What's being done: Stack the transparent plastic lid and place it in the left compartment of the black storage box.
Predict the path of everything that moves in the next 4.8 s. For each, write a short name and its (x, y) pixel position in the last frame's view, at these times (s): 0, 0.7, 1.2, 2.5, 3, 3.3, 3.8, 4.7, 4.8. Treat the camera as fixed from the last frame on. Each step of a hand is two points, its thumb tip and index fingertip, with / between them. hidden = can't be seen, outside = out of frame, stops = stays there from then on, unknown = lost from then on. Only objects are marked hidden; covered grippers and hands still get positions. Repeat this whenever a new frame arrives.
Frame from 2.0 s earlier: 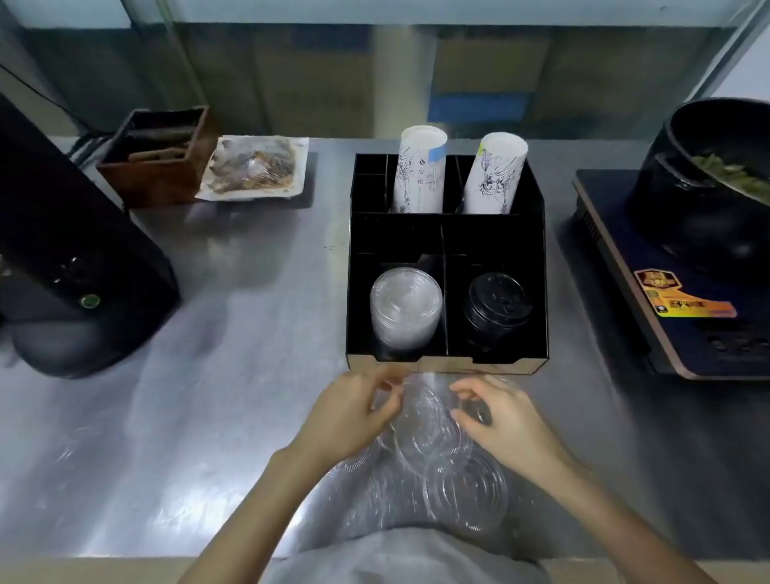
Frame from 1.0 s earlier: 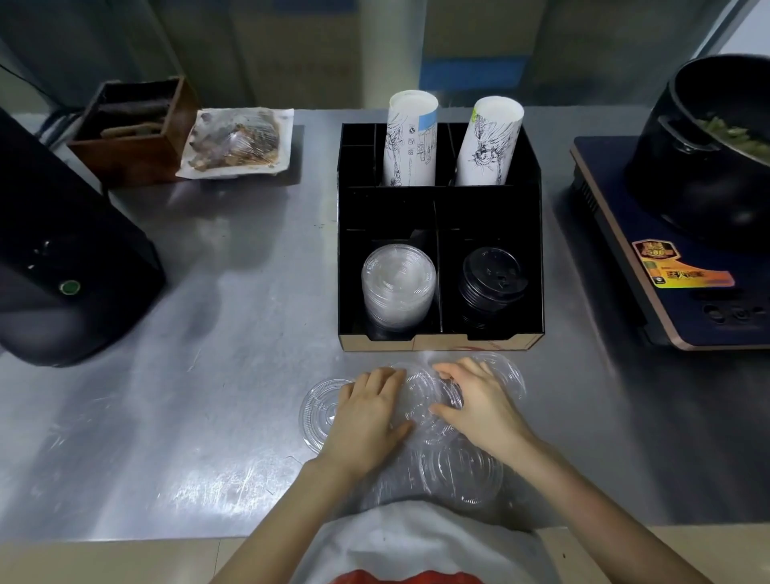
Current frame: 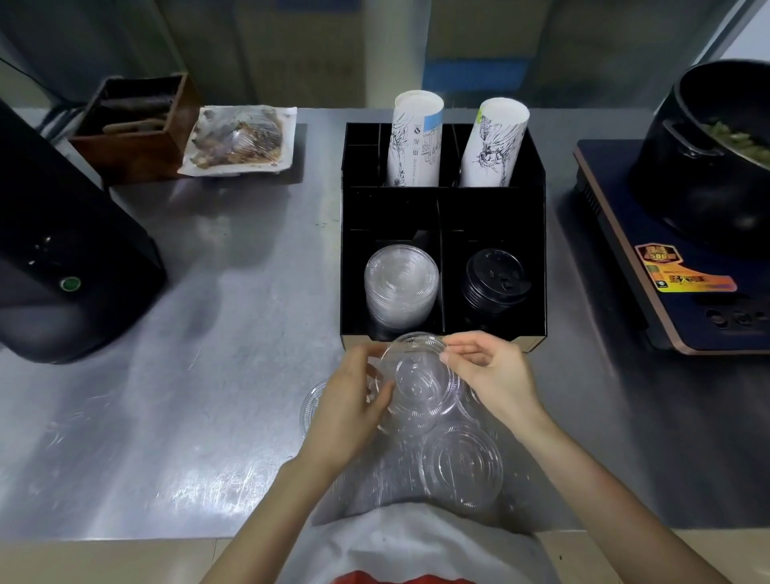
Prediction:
transparent plastic lid: (419, 377) (409, 283) (401, 269) hidden hidden hidden hidden hidden hidden
transparent plastic lid: (333, 415) (333, 415) (333, 415) (333, 415) (339, 416) (339, 415) (340, 385) (397, 280) (400, 274)
left hand: (392, 377)/(393, 346) (416, 325)/(381, 252) (407, 298)/(375, 244) (349, 357)/(327, 320) (347, 450)/(314, 384) (347, 452)/(317, 386) (351, 416)/(316, 357) (402, 314)/(370, 261) (408, 306)/(373, 258)
right hand: (439, 354)/(441, 341) (435, 263)/(434, 255) (423, 263)/(423, 245) (364, 351)/(350, 327) (348, 448)/(331, 377) (352, 443)/(335, 374) (354, 418)/(357, 341) (416, 312)/(420, 253) (421, 302)/(423, 247)

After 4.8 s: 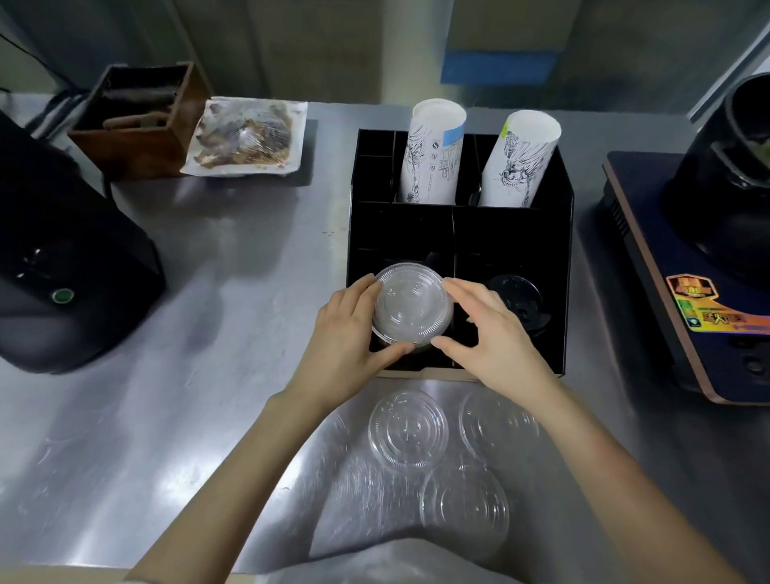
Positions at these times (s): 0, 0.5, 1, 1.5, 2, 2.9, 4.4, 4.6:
transparent plastic lid: (408, 430) (408, 430) (408, 430) (408, 430) (410, 433) (414, 427) (412, 301) (411, 301)
left hand: (418, 344)/(382, 284) (411, 333)/(386, 274) (409, 333)/(389, 270) (399, 394)/(389, 338) (406, 466)/(386, 390) (412, 472)/(391, 390) (406, 337)/(383, 280) (407, 330)/(383, 270)
right hand: (432, 336)/(437, 275) (433, 330)/(437, 283) (440, 328)/(437, 284) (445, 381)/(436, 342) (418, 453)/(418, 393) (441, 417)/(435, 386) (435, 297)/(436, 275) (435, 296)/(438, 271)

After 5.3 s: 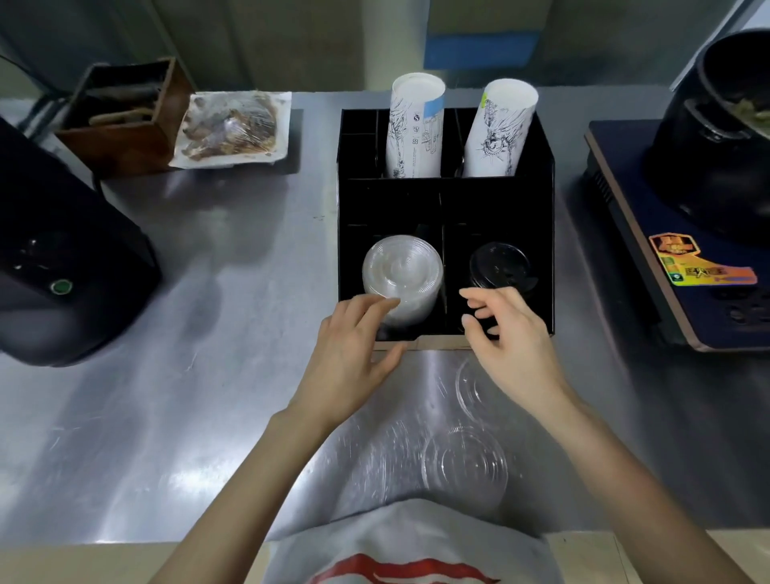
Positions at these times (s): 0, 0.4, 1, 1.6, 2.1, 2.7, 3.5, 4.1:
transparent plastic lid: (464, 468) (464, 468) (466, 461) (458, 452) (442, 410) (421, 318) (405, 265) (402, 268)
left hand: (409, 346)/(400, 305) (452, 440)/(440, 391) (454, 452)/(448, 405) (437, 437)/(438, 401) (408, 399)/(417, 369) (427, 361)/(396, 278) (411, 302)/(381, 230) (410, 298)/(378, 241)
right hand: (467, 319)/(460, 290) (477, 428)/(485, 400) (473, 453)/(484, 424) (474, 430)/(473, 415) (455, 383)/(458, 371) (443, 287)/(446, 274) (440, 245)/(431, 232) (430, 258)/(424, 234)

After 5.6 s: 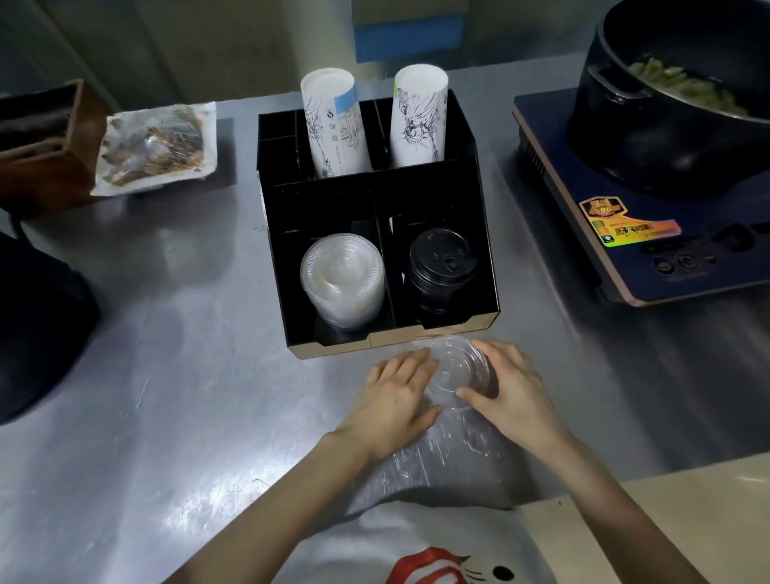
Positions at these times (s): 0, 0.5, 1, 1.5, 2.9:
transparent plastic lid: (456, 371) (451, 378) (426, 374) (375, 327) (340, 272)
left hand: (446, 404)/(435, 355) (434, 406)/(434, 359) (410, 404)/(408, 364) (361, 364)/(359, 328) (331, 307)/(326, 281)
right hand: (455, 388)/(469, 337) (447, 404)/(459, 336) (422, 406)/(432, 325) (375, 371)/(381, 286) (345, 306)/(344, 253)

